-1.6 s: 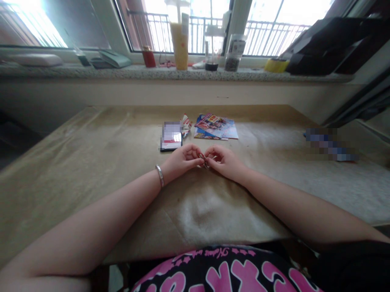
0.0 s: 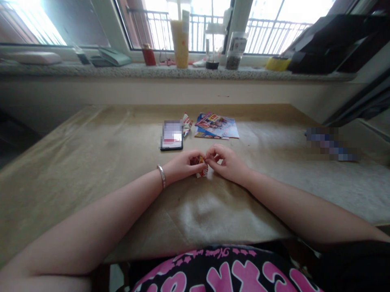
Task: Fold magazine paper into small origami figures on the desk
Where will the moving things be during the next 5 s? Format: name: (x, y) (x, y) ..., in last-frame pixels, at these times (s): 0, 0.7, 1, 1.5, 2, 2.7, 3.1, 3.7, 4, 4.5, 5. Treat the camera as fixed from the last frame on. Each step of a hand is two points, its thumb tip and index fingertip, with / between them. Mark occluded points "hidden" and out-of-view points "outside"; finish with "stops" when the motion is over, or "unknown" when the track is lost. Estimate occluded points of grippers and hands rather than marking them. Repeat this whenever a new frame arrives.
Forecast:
small red-and-white origami figure: (202, 165) (201, 165) (201, 165) (200, 162) (199, 158) (200, 160) (201, 162) (200, 161) (199, 160) (198, 159) (201, 157)
left hand: (209, 166)/(204, 167) (208, 165)/(200, 169) (208, 165)/(199, 169) (206, 161)/(198, 166) (206, 158)/(197, 163) (207, 158)/(197, 163) (208, 161)/(201, 166) (209, 159)/(196, 163) (208, 158)/(196, 162) (206, 157)/(199, 161) (206, 156)/(200, 161)

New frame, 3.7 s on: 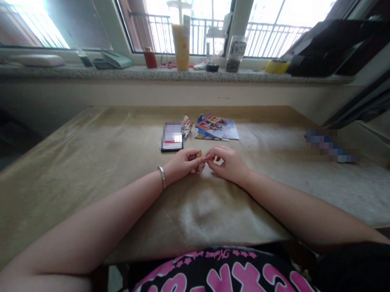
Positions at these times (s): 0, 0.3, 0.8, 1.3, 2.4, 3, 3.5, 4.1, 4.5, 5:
small red-and-white origami figure: (200, 162) (199, 161) (199, 160) (201, 159) (202, 163) (200, 160) (199, 158) (199, 157) (201, 155) (205, 155)
left hand: (209, 160)/(197, 164) (208, 160)/(196, 163) (206, 159)/(199, 163) (206, 157)/(200, 162) (211, 163)/(202, 167) (209, 158)/(198, 164) (207, 155)/(199, 161) (207, 157)/(200, 163) (206, 155)/(203, 160) (206, 157)/(206, 156)

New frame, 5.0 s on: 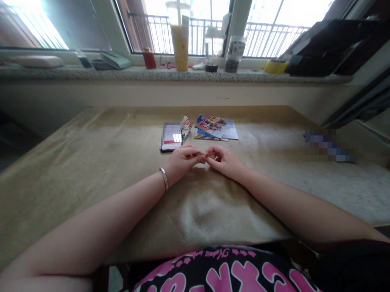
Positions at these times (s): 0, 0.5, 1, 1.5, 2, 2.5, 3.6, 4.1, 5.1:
left hand: (205, 157)/(205, 156) (205, 157)/(206, 155) (205, 158)/(207, 157) (205, 157)/(201, 154) (204, 154)/(201, 152) (206, 157)/(201, 154) (204, 154)/(201, 157) (203, 158)/(201, 160) (206, 156)/(199, 163)
right hand: (205, 160)/(205, 160) (208, 156)/(209, 157) (209, 152)/(210, 159) (207, 154)/(212, 159) (206, 155)/(209, 155) (203, 155)/(207, 155) (208, 151)/(210, 153) (205, 154)/(210, 155) (207, 151)/(209, 157)

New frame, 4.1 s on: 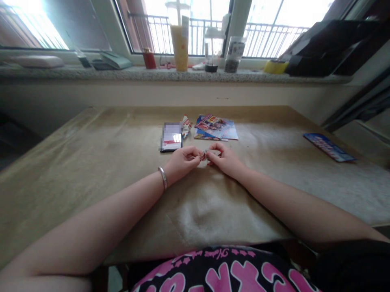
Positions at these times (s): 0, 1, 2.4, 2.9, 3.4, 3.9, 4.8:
right hand: (205, 154)/(209, 155) (207, 151)/(209, 157) (207, 149)/(208, 158) (210, 149)/(212, 154) stops

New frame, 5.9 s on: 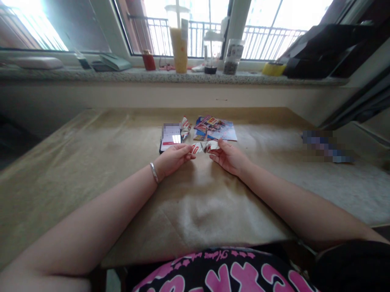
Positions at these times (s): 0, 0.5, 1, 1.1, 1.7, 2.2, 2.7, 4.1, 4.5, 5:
small red-and-white origami figure: (205, 148) (203, 145) (198, 145) (196, 142) (193, 117) (190, 118) stops
colorful square magazine sheet: (211, 127) (211, 127) (211, 127) (211, 127) hidden hidden (208, 126) (204, 159) (204, 166) (217, 172)
left hand: (195, 146)/(191, 152) (197, 147)/(195, 147) (196, 145)/(188, 147) (196, 146)/(188, 147) (196, 154)/(198, 152) (195, 154)/(197, 151) (195, 160)/(199, 157) (197, 163)/(200, 151) (191, 165)/(197, 160) (198, 177)/(209, 173)
right hand: (215, 138)/(211, 144) (208, 146)/(217, 144) (199, 146)/(204, 145) (199, 144)/(202, 144) (196, 116)/(196, 117) (193, 118)/(193, 115) (206, 136)/(208, 126) (211, 175)/(210, 177) (224, 170)/(218, 174) (228, 162)/(226, 163)

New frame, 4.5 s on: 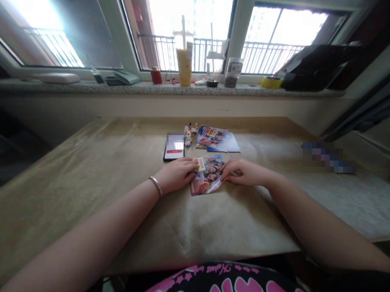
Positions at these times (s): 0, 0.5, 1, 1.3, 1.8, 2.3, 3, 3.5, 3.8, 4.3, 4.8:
colorful square magazine sheet: (207, 174) (220, 181) (219, 185) (219, 185) (219, 184) (216, 180) stops
left hand: (195, 173)/(201, 169) (201, 185)/(212, 181) (202, 185)/(212, 174) (205, 183)/(213, 176) (201, 181)/(208, 178) (199, 181)/(208, 173) (199, 179)/(206, 168) (199, 177)/(205, 170) (199, 177)/(204, 171) (200, 176)/(204, 172) (200, 175)/(208, 169)
right hand: (226, 179)/(221, 182) (230, 171)/(228, 172) (216, 171)/(210, 169) (216, 170)/(213, 167) (227, 174)/(217, 177) (226, 174)/(213, 172) (221, 172)/(210, 170) (218, 172)/(206, 169) stops

